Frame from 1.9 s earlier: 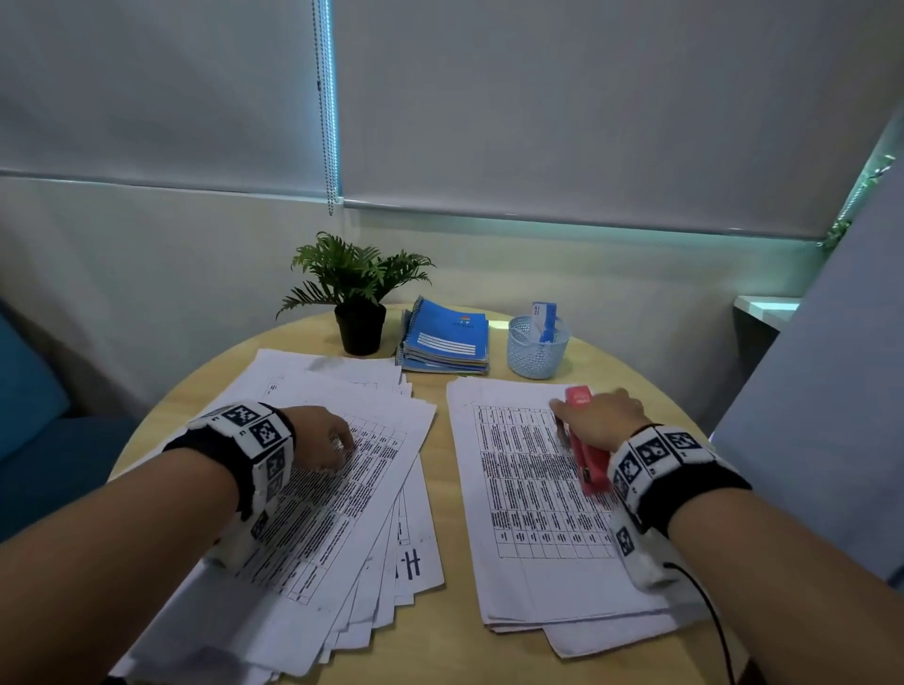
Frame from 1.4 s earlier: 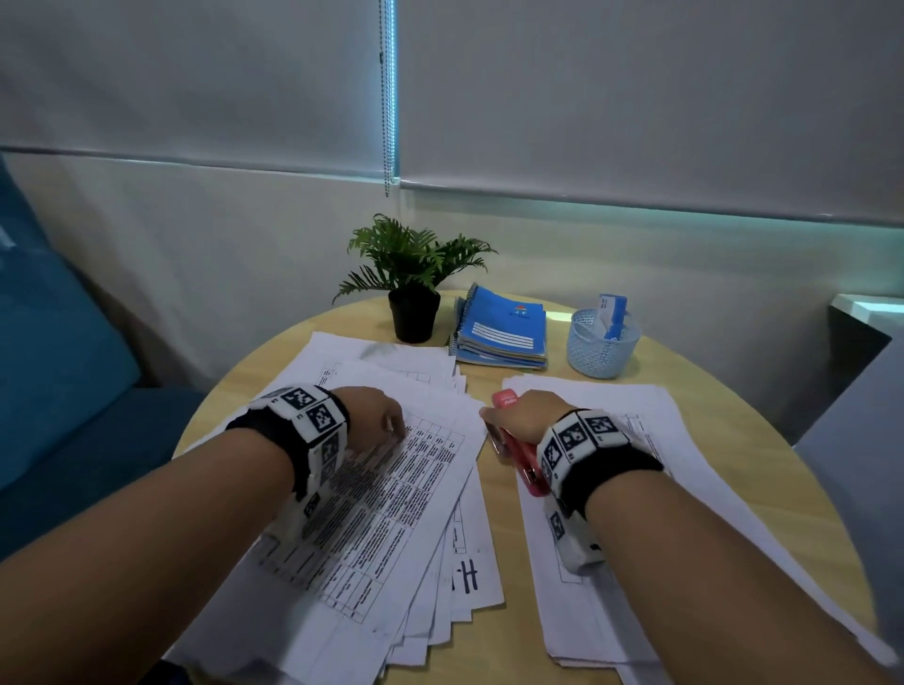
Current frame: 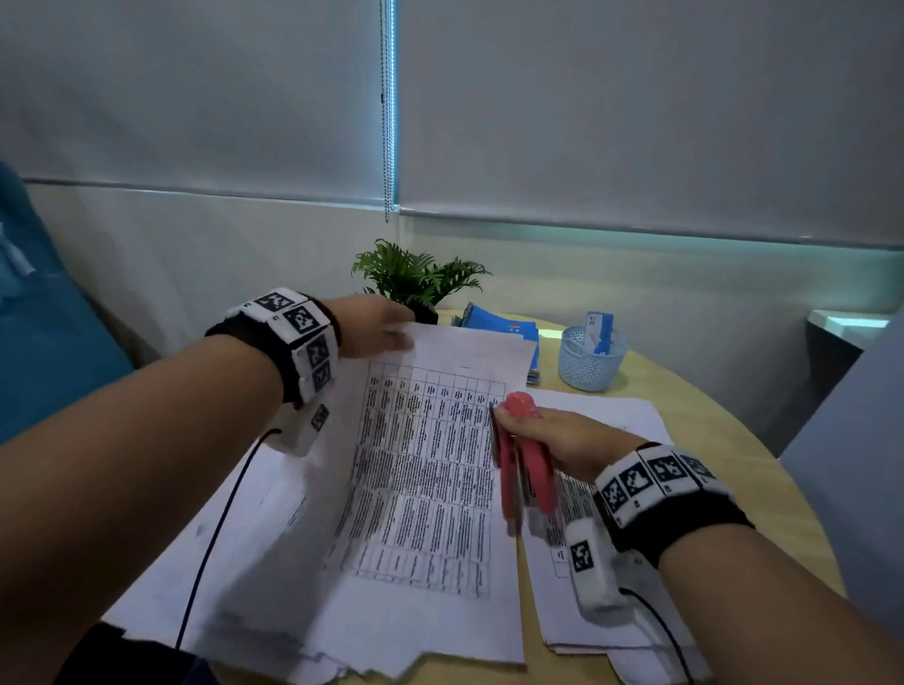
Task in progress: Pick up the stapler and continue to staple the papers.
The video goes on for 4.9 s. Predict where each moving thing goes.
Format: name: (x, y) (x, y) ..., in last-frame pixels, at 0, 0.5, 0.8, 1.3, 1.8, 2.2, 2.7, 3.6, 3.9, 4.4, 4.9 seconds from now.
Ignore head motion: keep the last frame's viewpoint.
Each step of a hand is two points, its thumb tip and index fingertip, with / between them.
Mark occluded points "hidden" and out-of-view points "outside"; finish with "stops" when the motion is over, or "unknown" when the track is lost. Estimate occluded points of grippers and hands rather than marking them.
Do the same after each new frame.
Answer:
red stapler: (525, 455) (588, 403) (603, 415) (499, 494) (466, 495) (460, 494) (441, 470) (462, 485) (546, 490) (577, 482) (608, 475)
set of printed sheets: (417, 487) (476, 510) (549, 549) (515, 586) (476, 578) stops
left hand: (414, 339)/(409, 320) (409, 304)/(418, 315) (422, 390)/(434, 375) (413, 455)/(426, 441) (396, 478)/(419, 469) (401, 474)/(424, 464) (399, 476)/(424, 467) (404, 473)/(422, 469) (419, 470)/(421, 453) (415, 468)/(412, 429) (422, 429)/(423, 424)
right hand: (493, 414)/(491, 444) (550, 345)/(551, 377) (545, 357)/(560, 397) (456, 453)/(480, 465) (451, 472)/(460, 459) (451, 464)/(460, 449) (447, 471)/(457, 451) (459, 479)/(470, 479) (530, 462)/(540, 458) (522, 420)/(539, 422) (436, 456)/(441, 465)

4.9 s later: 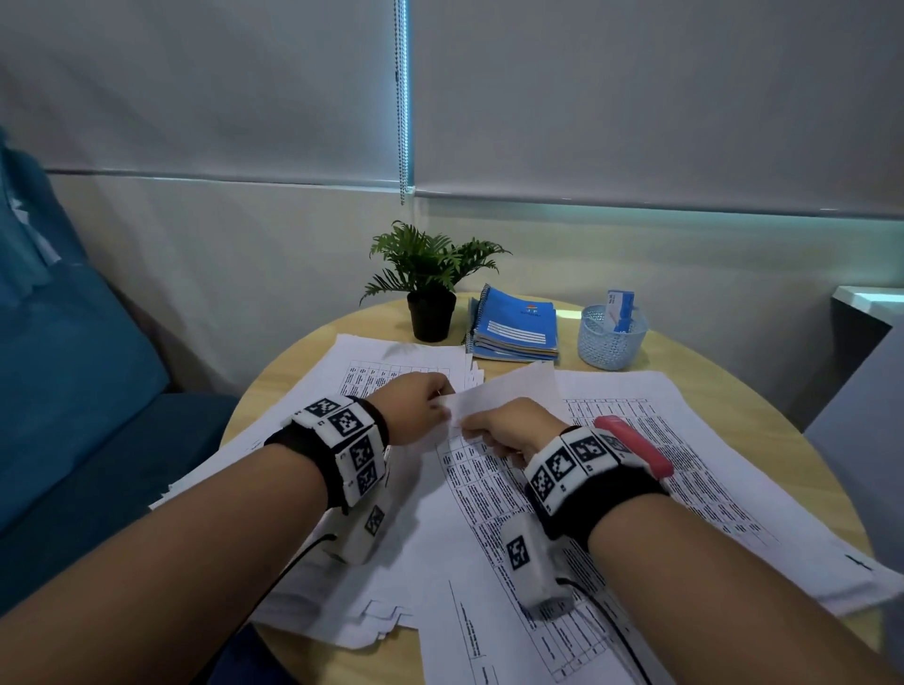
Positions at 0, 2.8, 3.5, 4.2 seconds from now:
red stapler: (633, 446) (633, 446) (617, 451) (535, 430)
set of printed sheets: (516, 544) (542, 537) stops
left hand: (447, 406)/(448, 401) (393, 431)/(393, 431) (437, 433)/(439, 435) (463, 460)/(487, 439)
right hand: (462, 433)/(467, 442) (875, 482)/(862, 490) (603, 430)/(612, 424) (508, 406)/(503, 382)

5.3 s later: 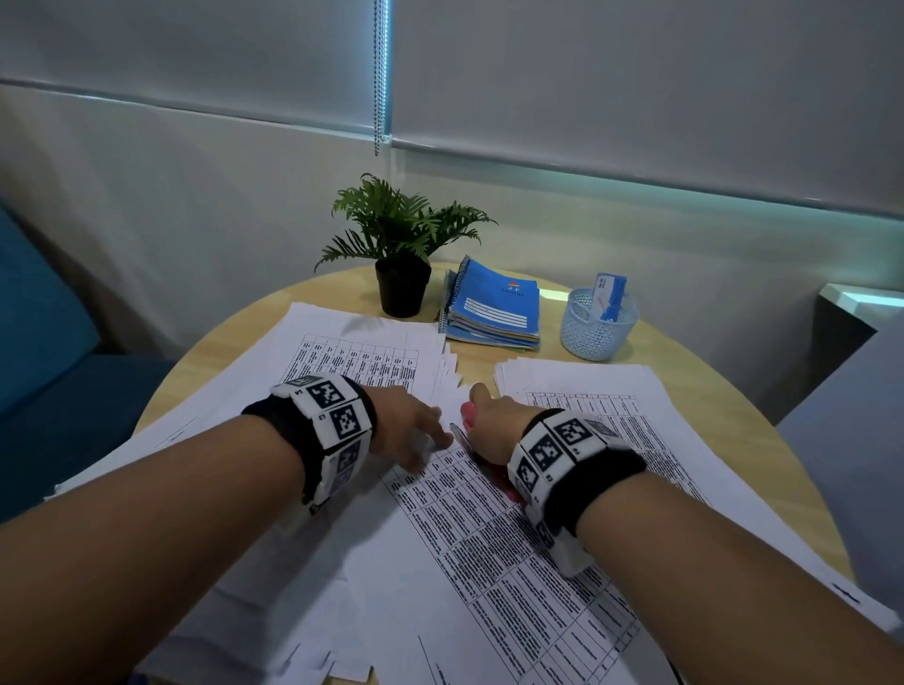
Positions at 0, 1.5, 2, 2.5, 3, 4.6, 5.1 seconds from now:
red stapler: (484, 455) (578, 452) (596, 430) stops
set of printed sheets: (497, 558) (497, 558) (491, 552) (486, 544) (493, 532) (495, 543) (495, 543)
left hand: (424, 469)/(457, 440) (422, 435)/(408, 405) (408, 429)/(416, 405) (417, 406)/(441, 395) (445, 362)/(427, 384) (422, 471)/(412, 419) unknown
right hand: (472, 425)/(475, 408) (552, 421)/(575, 406) (485, 421)/(495, 431) (462, 399)/(479, 404) (477, 389)/(471, 392) (893, 496)/(884, 509) outside

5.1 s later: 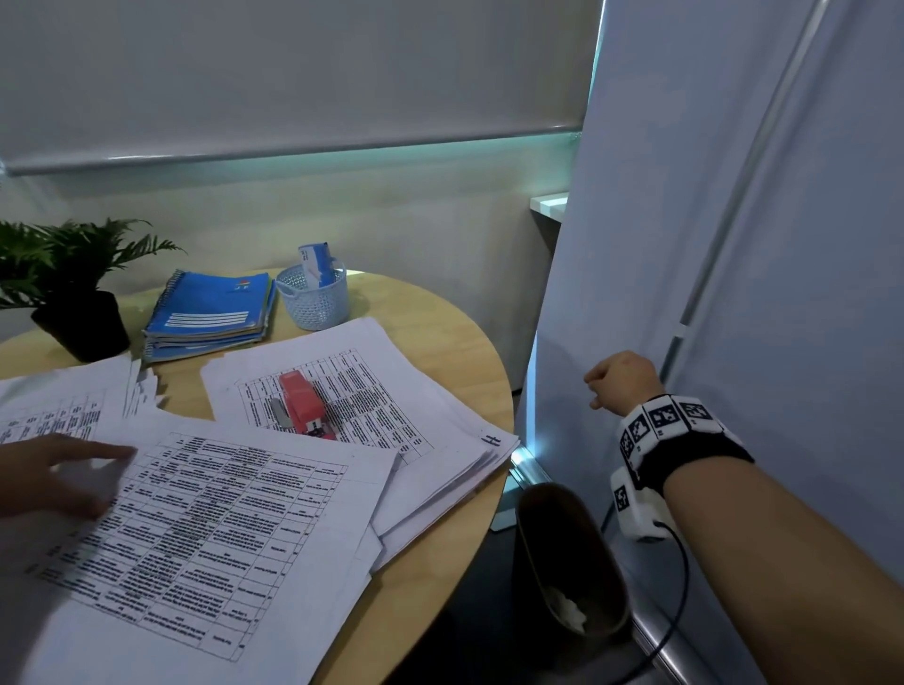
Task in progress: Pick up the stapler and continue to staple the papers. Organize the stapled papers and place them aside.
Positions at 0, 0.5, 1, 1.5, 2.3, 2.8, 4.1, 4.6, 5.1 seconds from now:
set of printed sheets: (191, 544) (191, 544) (141, 545) outside outside outside outside outside outside
right hand: (595, 395)/(585, 385) (550, 362)/(536, 365) (292, 357)/(289, 350) (96, 316)/(135, 302) (116, 248)/(164, 238) (142, 261)/(169, 241) (212, 293)/(238, 282) (217, 297)/(229, 290) (171, 262)/(157, 145)

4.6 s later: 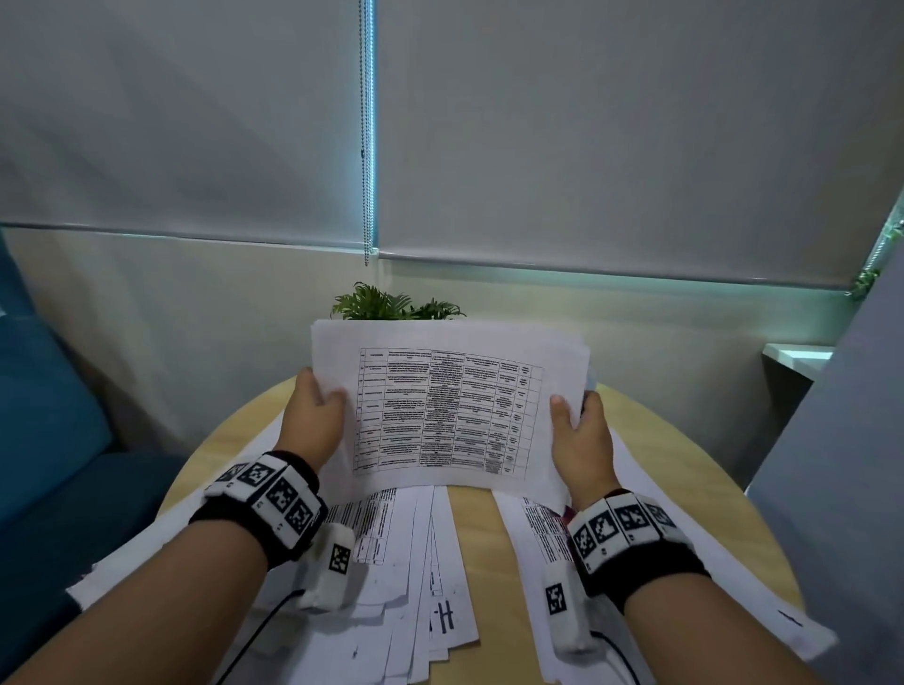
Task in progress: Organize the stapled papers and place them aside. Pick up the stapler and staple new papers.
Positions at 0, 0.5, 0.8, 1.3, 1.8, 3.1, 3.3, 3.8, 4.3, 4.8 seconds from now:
red stapler: (569, 517) (569, 517) (569, 517) (569, 517) (569, 517) (569, 517) (569, 517) (588, 429) (577, 405) (545, 409)
set of printed sheets: (446, 412) (433, 411) (421, 407) (426, 415) (431, 408) (441, 523) (439, 525) (434, 528) (434, 529) (434, 538)
left hand: (340, 387)/(332, 373) (336, 395)/(333, 371) (324, 391)/(334, 350) (328, 399)/(329, 370) (323, 390)/(313, 357) (477, 416)/(489, 414) (469, 419)/(494, 408) (467, 421)/(480, 408) (467, 417)/(486, 409) (472, 422)/(491, 414)
right hand: (554, 392)/(561, 388) (536, 360)/(588, 287) (507, 376)/(523, 320) (551, 355)/(553, 346) (540, 367)/(568, 344) (528, 427)/(536, 424) (555, 461)/(582, 459) (559, 426)/(587, 427) (544, 377)/(589, 381) (549, 369)/(539, 394)

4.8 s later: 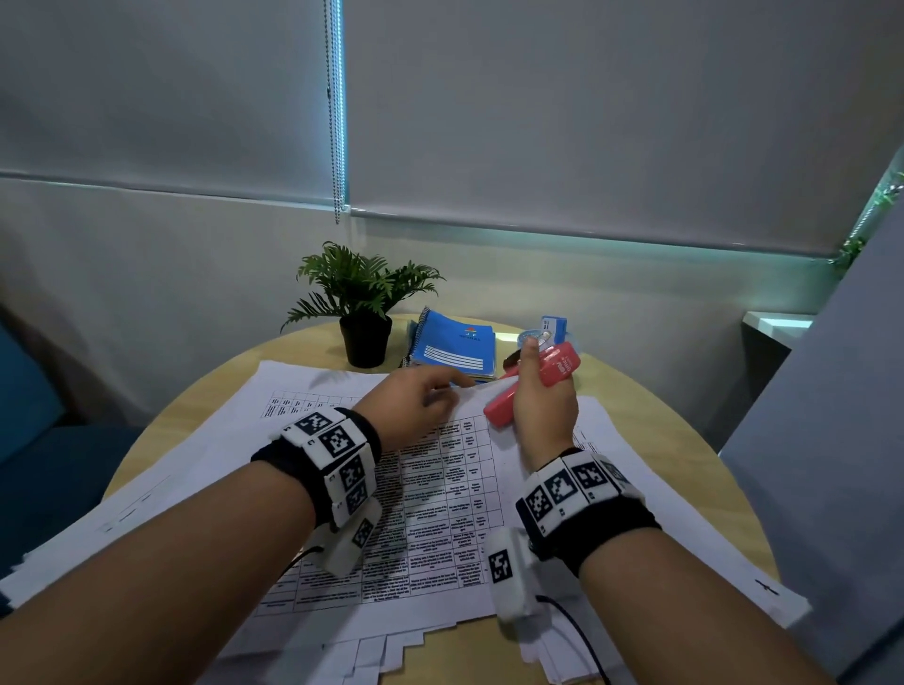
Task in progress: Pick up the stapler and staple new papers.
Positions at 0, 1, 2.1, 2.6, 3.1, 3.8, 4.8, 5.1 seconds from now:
red stapler: (531, 383) (588, 382) (638, 510) (464, 443) (435, 441) (441, 437) (566, 491) (529, 533)
set of printed sheets: (410, 516) (398, 488) (565, 532) (565, 532) (565, 532) (565, 532) (565, 532) hidden
set of printed sheets: (287, 407) (287, 407) (287, 407) (287, 407) (287, 407) (299, 475) (485, 602) (494, 626)
left hand: (450, 394)/(470, 386) (388, 350)/(384, 352) (358, 474)/(364, 455) (366, 479)/(370, 467) (318, 408)/(336, 416) (314, 359)/(310, 359) (355, 389)/(380, 357) (383, 445)/(403, 416)
right hand: (534, 338)/(522, 364) (579, 330)/(576, 350) (582, 449)/(605, 498) (435, 394)/(448, 432) (416, 421)/(443, 444) (417, 425)/(436, 457) (497, 393)/(515, 432) (464, 484)/(511, 489)

